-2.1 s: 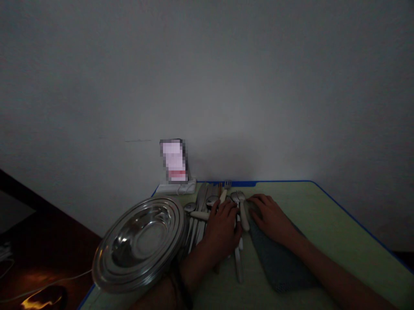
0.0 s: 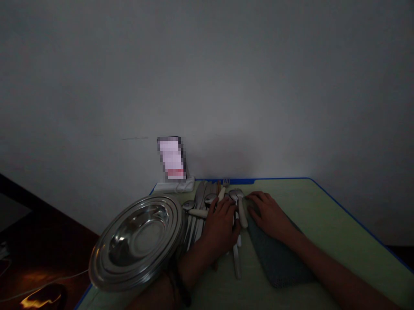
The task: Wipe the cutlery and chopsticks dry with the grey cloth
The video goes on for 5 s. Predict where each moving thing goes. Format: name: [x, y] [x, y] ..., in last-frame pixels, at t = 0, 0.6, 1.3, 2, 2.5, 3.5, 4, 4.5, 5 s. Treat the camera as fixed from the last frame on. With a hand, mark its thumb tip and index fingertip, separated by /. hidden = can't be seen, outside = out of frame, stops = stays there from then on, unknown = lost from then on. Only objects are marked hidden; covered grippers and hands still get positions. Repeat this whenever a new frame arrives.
grey cloth: [276, 251] [276, 251] [276, 251] [276, 251] [304, 276] [278, 251] [280, 249] [292, 247] [286, 251]
white-handled fork: [242, 210] [242, 210] [242, 210] [233, 210] [226, 210] [253, 257] [249, 242] [254, 253] [251, 249]
left hand: [238, 220]/[242, 211] [235, 217]/[230, 197] [240, 209]/[238, 205] [236, 219]/[230, 212] [225, 223]/[223, 211] [261, 269]/[266, 237] [254, 246]/[254, 243] [264, 262]/[267, 268] [259, 252]/[255, 244]
right hand: [250, 207]/[245, 198] [252, 205]/[248, 196] [257, 192]/[254, 187] [256, 196]/[252, 188] [276, 236]/[277, 221] [278, 230]/[264, 219] [273, 233]/[264, 219] [279, 225]/[269, 219] [271, 235]/[265, 221]

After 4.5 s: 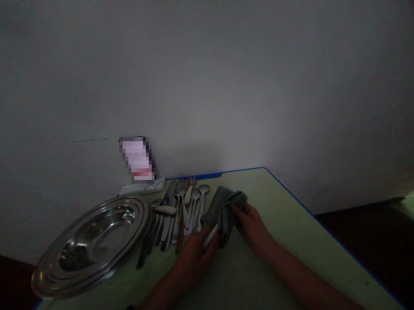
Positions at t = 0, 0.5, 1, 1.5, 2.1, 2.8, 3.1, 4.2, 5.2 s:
grey cloth: [224, 212] [222, 216] [229, 219] [233, 217] [231, 218] [237, 220] [229, 220] [225, 219] [231, 214]
white-handled fork: [213, 232] [209, 229] [205, 220] [214, 229] [213, 229] [214, 231] [213, 236] [216, 238] [214, 213]
left hand: [218, 235]/[223, 242] [213, 228]/[212, 223] [203, 218]/[200, 217] [213, 233]/[207, 251] [208, 231]/[204, 247] [210, 233]/[215, 238] [214, 243]/[215, 229] [220, 247]/[223, 231] [201, 220]/[204, 212]
right hand: [229, 204]/[224, 202] [224, 214]/[221, 204] [233, 217]/[226, 209] [233, 204]/[228, 205] [231, 214]/[227, 208] [243, 198]/[231, 206] [231, 205]/[225, 207] [228, 209]/[226, 208] [231, 206]/[230, 201]

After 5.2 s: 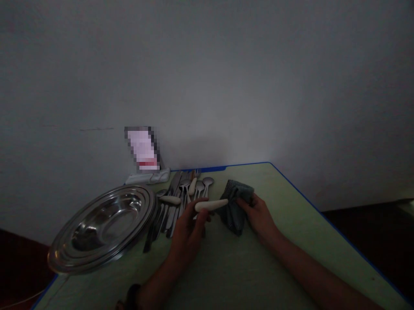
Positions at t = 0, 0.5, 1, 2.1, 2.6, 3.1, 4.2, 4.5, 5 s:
grey cloth: [237, 204] [244, 198] [236, 205] [245, 197] [241, 205] [237, 214] [234, 208] [237, 205] [231, 218]
white-handled fork: [218, 204] [228, 204] [229, 216] [226, 217] [205, 206] [227, 219] [225, 211] [219, 201] [222, 207]
left hand: [206, 210]/[208, 202] [212, 214]/[212, 210] [224, 237]/[236, 222] [222, 230]/[224, 234] [209, 227]/[211, 217] [225, 237]/[231, 235] [217, 220]/[216, 218] [206, 214]/[209, 209] [221, 223]/[224, 221]
right hand: [235, 198]/[234, 194] [245, 189]/[241, 191] [237, 202]/[234, 195] [245, 188]/[241, 192] unknown

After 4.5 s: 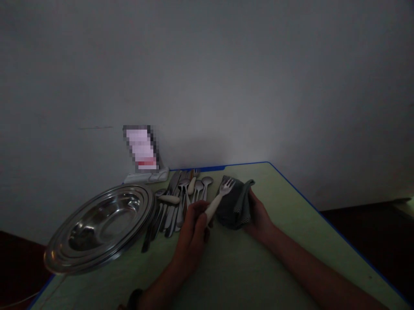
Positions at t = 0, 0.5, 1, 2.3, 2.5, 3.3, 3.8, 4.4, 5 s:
grey cloth: [235, 204] [230, 217] [231, 226] [264, 230] [256, 238] [241, 244] [256, 232] [247, 239] [230, 245]
white-handled fork: [218, 201] [221, 206] hidden [229, 219] [225, 226] [217, 228] [224, 210] [220, 223] [219, 231]
left hand: [205, 213]/[208, 208] [219, 222]/[223, 220] [217, 225]/[221, 226] [208, 227]/[209, 221] [207, 220]/[201, 233] [212, 218]/[204, 239] [206, 219]/[204, 203] [205, 219]/[203, 227] [218, 236]/[216, 245]
right hand: [241, 187]/[229, 189] [228, 201]/[224, 202] [230, 230]/[229, 225] [248, 216]/[247, 221] [241, 232]/[240, 233] [226, 241]/[226, 242] [241, 220]/[240, 225] [234, 236]/[237, 238] [223, 242]/[230, 244]

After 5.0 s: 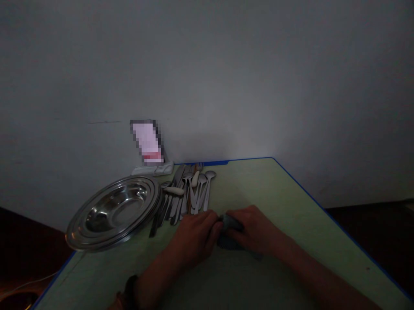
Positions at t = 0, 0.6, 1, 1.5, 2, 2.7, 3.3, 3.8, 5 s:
grey cloth: [230, 232] [242, 232] [239, 234] [224, 223] [236, 221] [225, 233] [226, 231] [230, 221] [234, 161]
white-handled fork: [220, 220] [217, 215] [218, 218] [208, 208] [213, 201] hidden hidden [213, 211] [203, 137]
left hand: [219, 223]/[217, 232] [207, 207]/[208, 222] [212, 214]/[208, 230] [203, 202]/[200, 214] [199, 202]/[201, 186] [218, 224]/[220, 218] [217, 222]/[210, 231] [207, 211]/[203, 217] [191, 134]/[190, 118]
right hand: [224, 229]/[230, 231] [228, 226]/[232, 227] [228, 228]/[233, 231] [214, 220]/[219, 219] [224, 206]/[227, 213] [219, 233]/[223, 234] [223, 231]/[227, 232] [224, 219]/[227, 220] [216, 147]/[215, 155]

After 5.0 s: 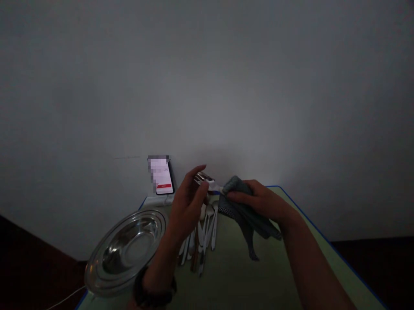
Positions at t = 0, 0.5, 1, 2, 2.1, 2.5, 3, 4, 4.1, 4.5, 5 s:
grey cloth: [245, 211] [227, 208] [232, 194] [217, 196] [216, 199] [223, 216] [219, 210] [225, 222] [228, 221] [217, 214] [225, 213]
white-handled fork: [216, 187] [211, 195] [211, 193] [203, 189] [202, 191] [209, 196] [205, 196] [209, 207] [211, 208] [208, 203] [204, 197]
left hand: [206, 187]/[205, 169] [206, 201]/[209, 181] [202, 200]/[200, 187] [202, 197]/[195, 183] [203, 198]/[198, 183] [208, 203]/[204, 187] [203, 197]/[205, 210] [205, 204]/[200, 219] [206, 206]/[201, 221] [213, 202]/[212, 216] [184, 186]/[186, 200]
right hand: [228, 198]/[227, 201] [215, 197]/[214, 202] [227, 185]/[226, 189] [221, 189]/[208, 181] [218, 193]/[208, 184] [214, 197]/[217, 208] [216, 207]/[212, 203] [216, 215]/[219, 217] [219, 216]/[222, 219] [213, 207]/[212, 211] [218, 203]/[219, 207]

